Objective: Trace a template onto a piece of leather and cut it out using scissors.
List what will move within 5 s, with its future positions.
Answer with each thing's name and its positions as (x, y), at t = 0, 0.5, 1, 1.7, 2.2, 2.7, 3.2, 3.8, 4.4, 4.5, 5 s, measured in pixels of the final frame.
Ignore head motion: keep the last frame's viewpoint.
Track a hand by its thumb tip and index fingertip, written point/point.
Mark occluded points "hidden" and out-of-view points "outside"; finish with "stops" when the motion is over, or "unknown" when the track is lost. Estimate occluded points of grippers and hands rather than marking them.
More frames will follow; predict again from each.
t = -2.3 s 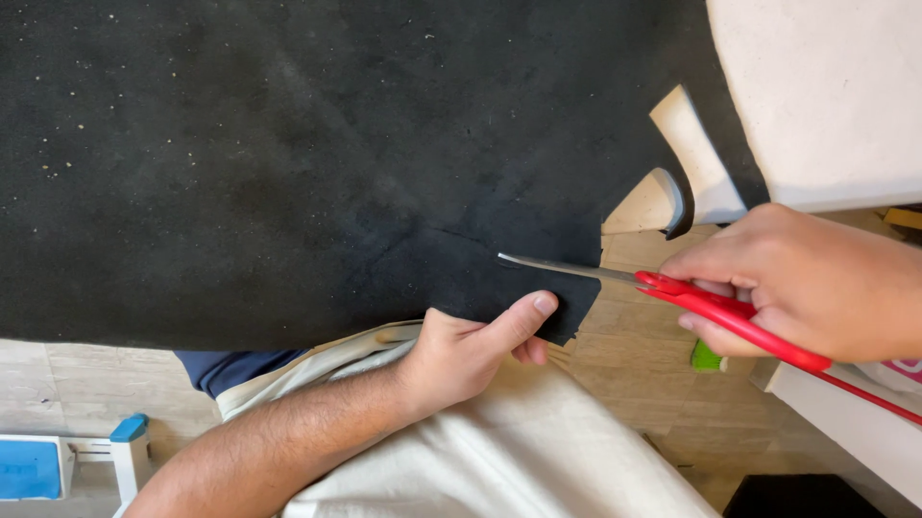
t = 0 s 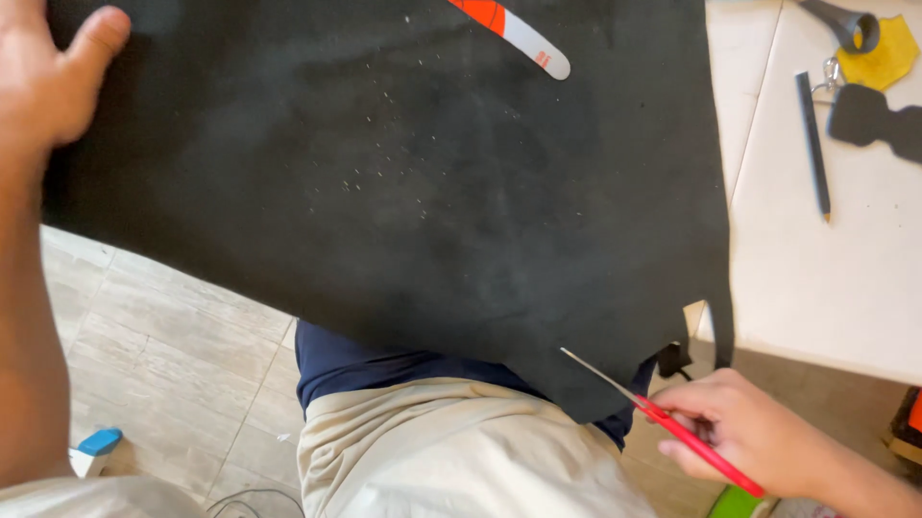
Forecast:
red-handled scissors: (655, 413) (623, 417) (616, 404) (595, 413) (594, 406) (595, 402) (604, 402) (613, 400) (620, 406) (608, 401) (598, 399)
black leather sheet: (403, 173) (411, 183) (426, 203) (436, 251) (449, 261) (451, 266) (467, 274) (477, 279) (471, 277) stops
right hand: (666, 448)/(655, 434) (626, 453)/(613, 434) (624, 444)/(621, 438) (601, 453)/(588, 429) (595, 447)/(592, 425) (597, 438)/(584, 408) (618, 444)/(602, 412) (639, 444)/(621, 414) (650, 455)/(620, 422) (643, 449)/(617, 419) (633, 451)/(605, 419)

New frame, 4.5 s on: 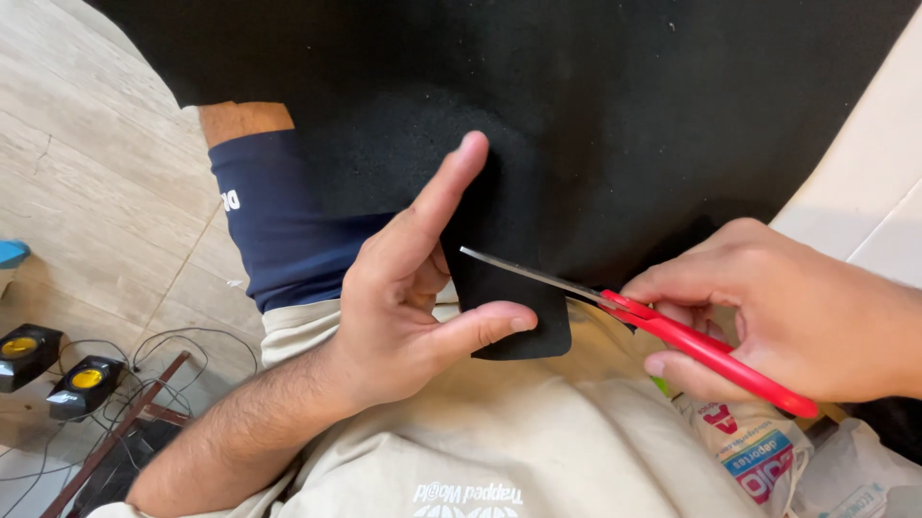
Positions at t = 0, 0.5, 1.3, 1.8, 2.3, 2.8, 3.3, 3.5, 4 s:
red-handled scissors: (630, 309) (618, 306) (615, 315) (605, 325) (613, 319) (611, 333) (600, 344) (595, 348) (592, 351)
black leather sheet: (497, 101) (496, 99) (495, 85) (484, 88) (484, 94) (476, 85) (474, 77) stops
left hand: (526, 329)/(470, 153) (522, 332)/(469, 150) (533, 330)/(455, 150) (505, 287)/(444, 153) (512, 295)/(446, 154) (523, 292)/(449, 151) (517, 288)/(441, 150) (519, 293)/(444, 150) (522, 306)/(453, 166)
right hand: (663, 371)/(634, 332) (651, 373)/(619, 330) (630, 372)/(608, 334) (614, 372)/(590, 335) (633, 382)/(601, 338) (614, 378)/(586, 347) (580, 379)/(563, 352) (577, 381)/(567, 364) (562, 397)/(559, 366)

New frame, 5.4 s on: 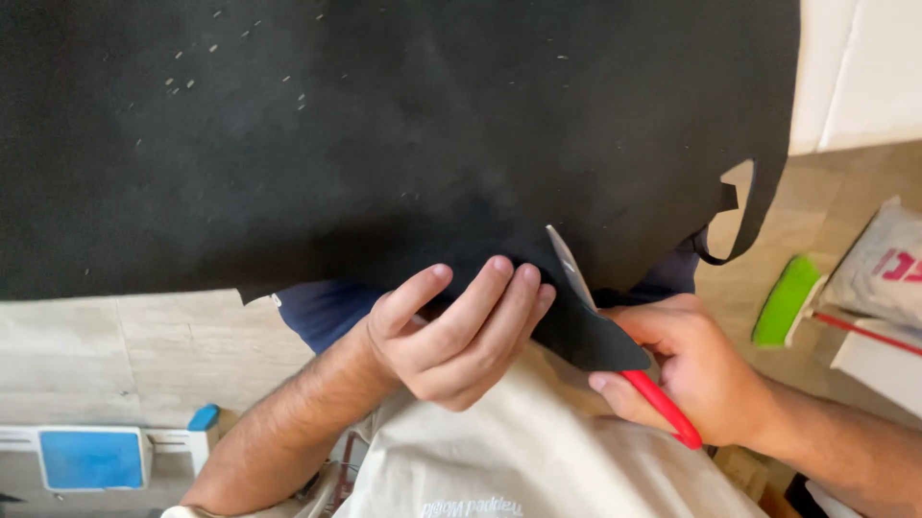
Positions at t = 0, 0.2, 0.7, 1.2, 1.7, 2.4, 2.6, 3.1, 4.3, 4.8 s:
red-handled scissors: (612, 345) (621, 346) (615, 334) (606, 337) (595, 335) (595, 328) (596, 329) (590, 329) (601, 312) (602, 310)
black leather sheet: (396, 144) (415, 132) (422, 145) (422, 143) (416, 147) (415, 149) (417, 150) (416, 151) (391, 165) (378, 161)
left hand: (529, 289)/(551, 283) (534, 286)/(552, 285) (529, 289)/(553, 281) (532, 295)/(554, 288) (533, 297)/(553, 288) (534, 297)/(554, 288) (534, 298)/(553, 288) (533, 299)/(554, 291) (510, 316)/(524, 299) (499, 318)/(512, 297)
right hand: (603, 385)/(609, 375) (609, 394)/(627, 385) (612, 389)/(602, 364) (593, 388)/(619, 388) (567, 388)/(590, 387) (572, 391)/(592, 385) (564, 383)/(588, 381) (565, 384)/(562, 369) (601, 381)/(587, 340) (623, 366)/(600, 346)

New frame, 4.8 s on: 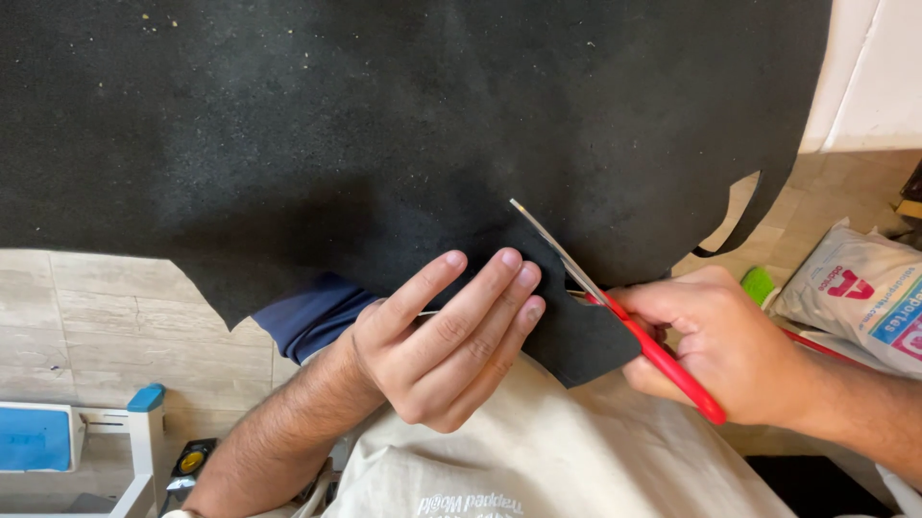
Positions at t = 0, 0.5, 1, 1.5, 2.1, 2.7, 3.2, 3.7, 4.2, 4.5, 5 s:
red-handled scissors: (615, 309) (596, 309) (551, 314) (551, 306) (546, 295) (539, 293) (534, 299) (528, 292) (520, 294) (513, 289) (515, 280)
black leather sheet: (403, 137) (366, 137) (338, 146) (332, 149) (341, 153) (338, 150) (331, 147) (312, 155) (300, 148) stops
left hand: (522, 313)/(537, 292) (475, 315)/(504, 306) (449, 318)/(444, 288) (433, 255)/(456, 253) (437, 266)/(444, 249) (431, 273)/(447, 262) (432, 279)/(459, 271) (422, 279)/(440, 268) (415, 294)/(434, 284) (413, 294)/(434, 286) (412, 301)/(442, 291)
right hand: (635, 367)/(612, 346) (598, 365)/(590, 352) (555, 363)/(566, 355) (556, 369)/(542, 340) (569, 344)/(528, 313) (560, 346)/(526, 311) (549, 369)/(531, 338) (548, 350)/(523, 314) (533, 354)/(512, 318) (525, 344)/(504, 308) (538, 324)/(510, 295)

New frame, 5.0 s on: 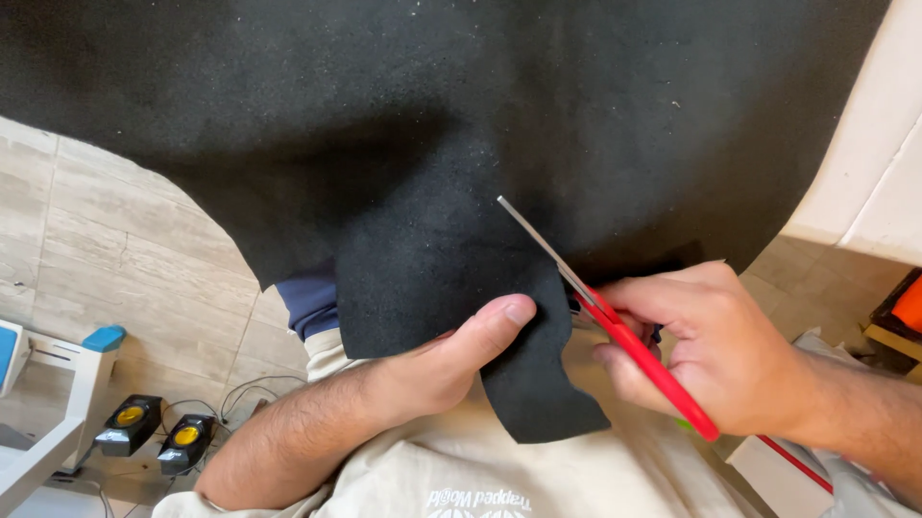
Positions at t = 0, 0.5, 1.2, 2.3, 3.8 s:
red-handled scissors: (601, 312) (614, 313) (626, 303) (608, 279) (604, 289)
black leather sheet: (454, 137) (466, 141) (460, 154) (471, 142) (470, 149)
left hand: (514, 306)/(537, 303) (501, 324)/(520, 317) (484, 340)/(453, 394) (481, 333)/(485, 309) (496, 340)/(499, 319)
right hand: (613, 358)/(593, 324) (630, 366)/(612, 324) (674, 346)/(631, 312) (672, 319)/(616, 299) (657, 336)/(609, 304)

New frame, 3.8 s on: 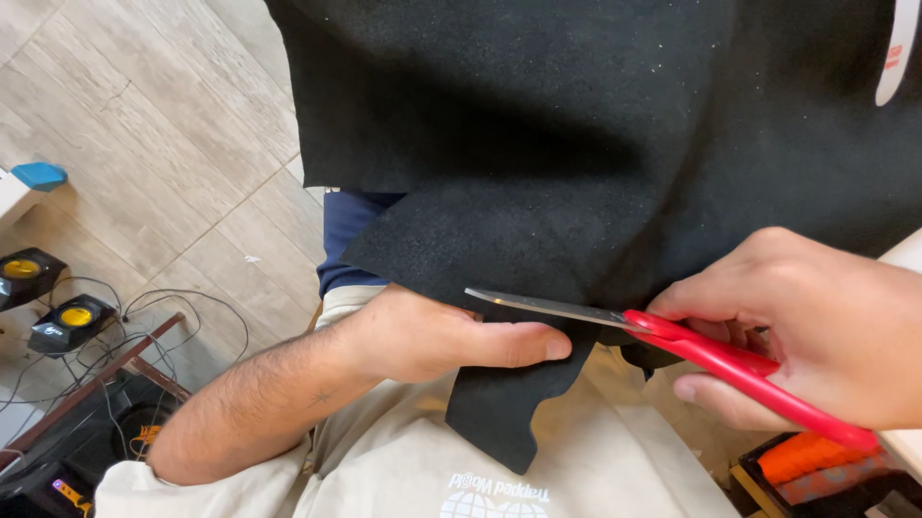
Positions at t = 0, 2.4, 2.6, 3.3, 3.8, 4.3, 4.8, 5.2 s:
red-handled scissors: (655, 329) (852, 417) (893, 311) (684, 453) (563, 445) (564, 430) (581, 452) (555, 466)
black leather sheet: (605, 144) (599, 134) (549, 121) (573, 101) (623, 157) (603, 121) (615, 159) (612, 160)
left hand: (552, 342)/(559, 323) (558, 336)/(554, 303) (583, 310)/(583, 287) (499, 433)/(543, 377) (565, 312)/(595, 314) (575, 285)/(593, 292) (560, 327)/(592, 340) (558, 318)/(585, 330)
right hand: (696, 392)/(655, 346) (847, 447)/(818, 376) (822, 345)/(907, 270) (635, 475)/(678, 417) (537, 495)/(551, 443) (537, 473)/(546, 435) (552, 498)/(572, 447) (533, 510)/(545, 499)

